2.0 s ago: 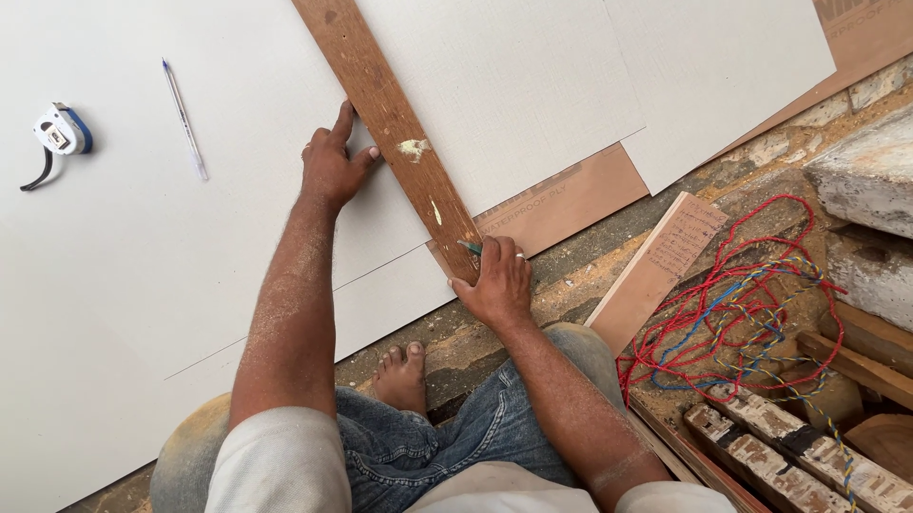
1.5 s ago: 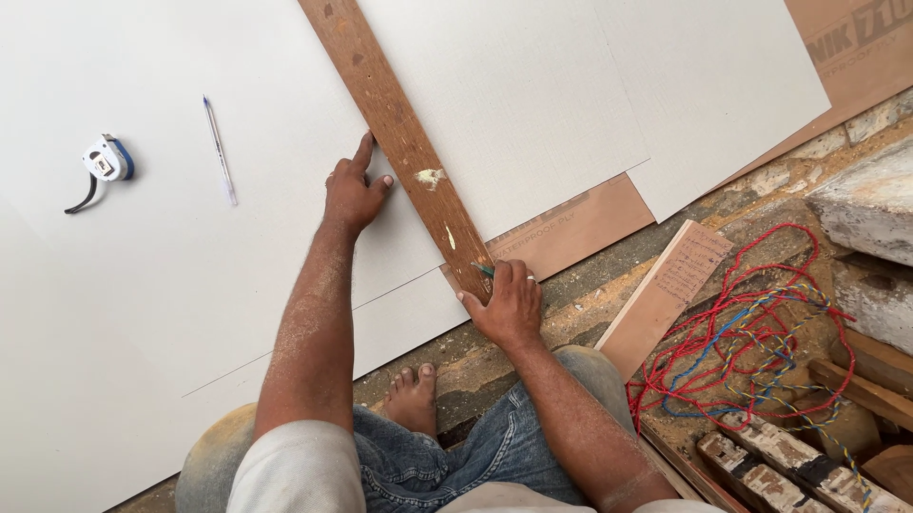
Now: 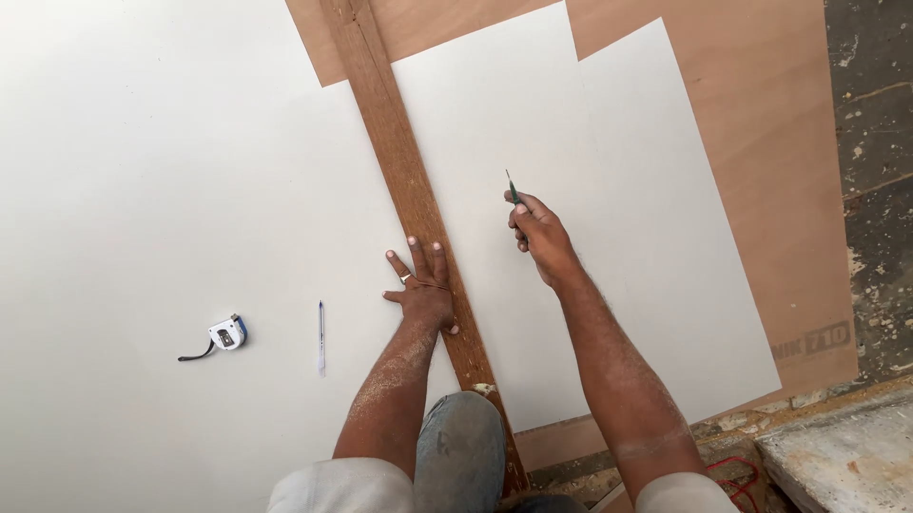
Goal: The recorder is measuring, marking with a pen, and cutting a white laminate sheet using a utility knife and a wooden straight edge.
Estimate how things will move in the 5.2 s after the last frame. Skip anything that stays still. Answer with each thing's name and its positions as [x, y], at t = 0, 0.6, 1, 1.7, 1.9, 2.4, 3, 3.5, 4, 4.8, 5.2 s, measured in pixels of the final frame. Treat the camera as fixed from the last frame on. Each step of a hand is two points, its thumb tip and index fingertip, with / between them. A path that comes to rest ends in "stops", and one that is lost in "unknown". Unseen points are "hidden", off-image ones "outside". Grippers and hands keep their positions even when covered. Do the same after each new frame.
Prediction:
green utility knife: [515, 197] [419, 78] [414, 81] [409, 79] [408, 77] [431, 138] [471, 252] [490, 218] [505, 301] [542, 456] [552, 476]
left hand: [459, 332]/[437, 244] [457, 318]/[448, 252] [458, 313]/[447, 253] [463, 312]/[447, 250] [462, 313]/[448, 252] [469, 335]/[452, 254] [473, 340]/[452, 261] [505, 393]/[482, 305] stops
right hand: [516, 208]/[505, 200] [433, 110]/[431, 73] [430, 110]/[423, 70] [423, 109]/[421, 68] [422, 109]/[418, 70] [443, 164]/[438, 124] [478, 272]/[474, 235] [491, 234]/[492, 199] [505, 306]/[502, 270] [537, 460]/[538, 422] [547, 480]/[549, 453]

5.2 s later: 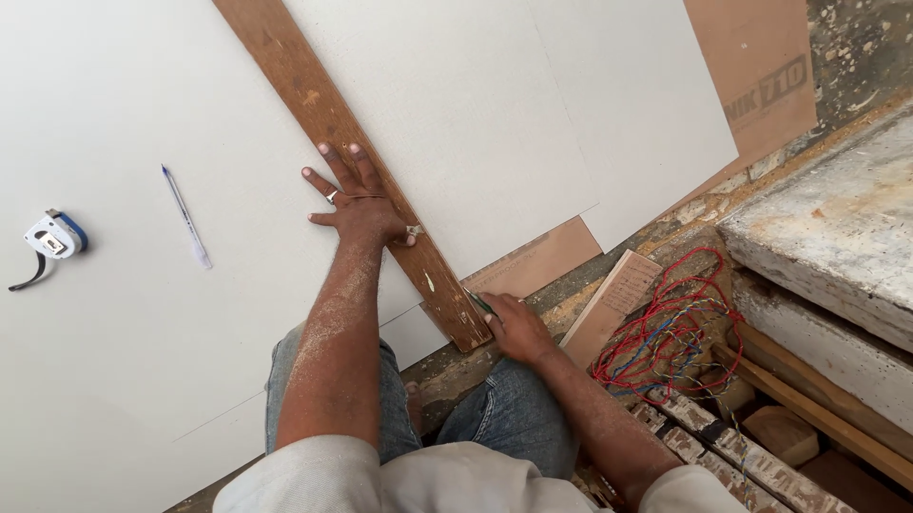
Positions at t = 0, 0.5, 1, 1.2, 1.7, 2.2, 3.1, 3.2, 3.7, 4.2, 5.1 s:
green utility knife: [482, 304] [503, 303] [503, 303] [503, 303] [503, 303] [503, 303] [492, 283] [486, 280] [474, 259] [494, 269] [606, 358]
white laminate strip: [449, 121] [443, 88] [447, 71] [444, 82] [495, 65] [642, 230] stops
ballpoint pen: [187, 217] [187, 217] [187, 217] [187, 217] [187, 217] [187, 217] [214, 195] [207, 191] [102, 165] [309, 281] [594, 329]
white and blue tape measure: [56, 235] [56, 235] [56, 235] [56, 235] [56, 235] [56, 235] [56, 235] [56, 235] [44, 199] [264, 299] [352, 396]
left hand: [418, 238]/[353, 147] [420, 231]/[357, 142] [421, 225]/[363, 133] [419, 223]/[361, 132] [423, 225]/[363, 137] [421, 227]/[363, 137] [257, 221]/[227, 218] [245, 225]/[207, 228] [103, 215]/[102, 218] [293, 313]/[284, 307] [334, 404]/[333, 392]
right hand: [487, 316]/[483, 291] [583, 191]/[600, 183] [558, 215]/[559, 209] [539, 262]/[537, 254] [634, 195]/[636, 186] [642, 192]/[663, 181] [475, 300]/[518, 261] [468, 304]/[516, 262] [458, 306]/[504, 252] [459, 296]/[504, 248] [568, 314]/[608, 320]

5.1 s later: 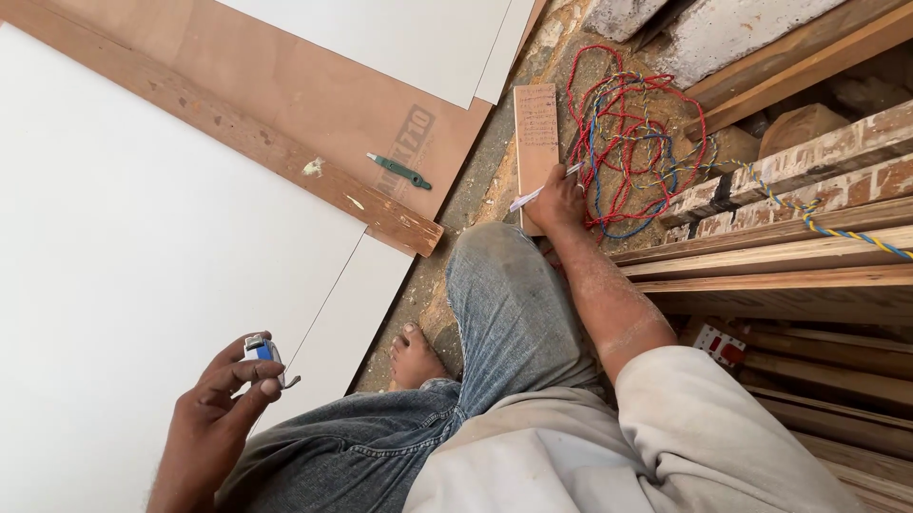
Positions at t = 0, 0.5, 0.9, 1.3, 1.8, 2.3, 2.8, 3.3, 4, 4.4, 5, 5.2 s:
ballpoint pen: [544, 188] [582, 228] [611, 181] [593, 188] [592, 179] [584, 178] [575, 181] [589, 177] [586, 208] [591, 200] [576, 205] [576, 206]
white and blue tape measure: [261, 356] [259, 336] [266, 341] [269, 338] [274, 334] stops
small board with handwritten notes: [538, 154] [549, 182] [558, 190] [558, 190] [558, 190] [558, 190] [558, 190] [558, 190] [559, 181] [581, 171] stops
left hand: [276, 381]/[281, 375] [273, 356]/[275, 352] [277, 370]/[278, 363] [279, 369]/[281, 363] [283, 366]/[285, 364] [284, 366]/[285, 362] [286, 364]/[288, 361] [285, 365]/[286, 362] [284, 357]/[287, 351] stops
right hand: [520, 196]/[558, 172] [556, 237]/[589, 219] [593, 168]/[581, 165] [576, 177]/[576, 171] [577, 171]/[576, 163] [570, 172]/[569, 165] [561, 177]/[558, 169] [578, 171]/[578, 162] [552, 222]/[591, 183] [562, 213]/[595, 178] [566, 207]/[573, 183] [568, 207]/[573, 185]

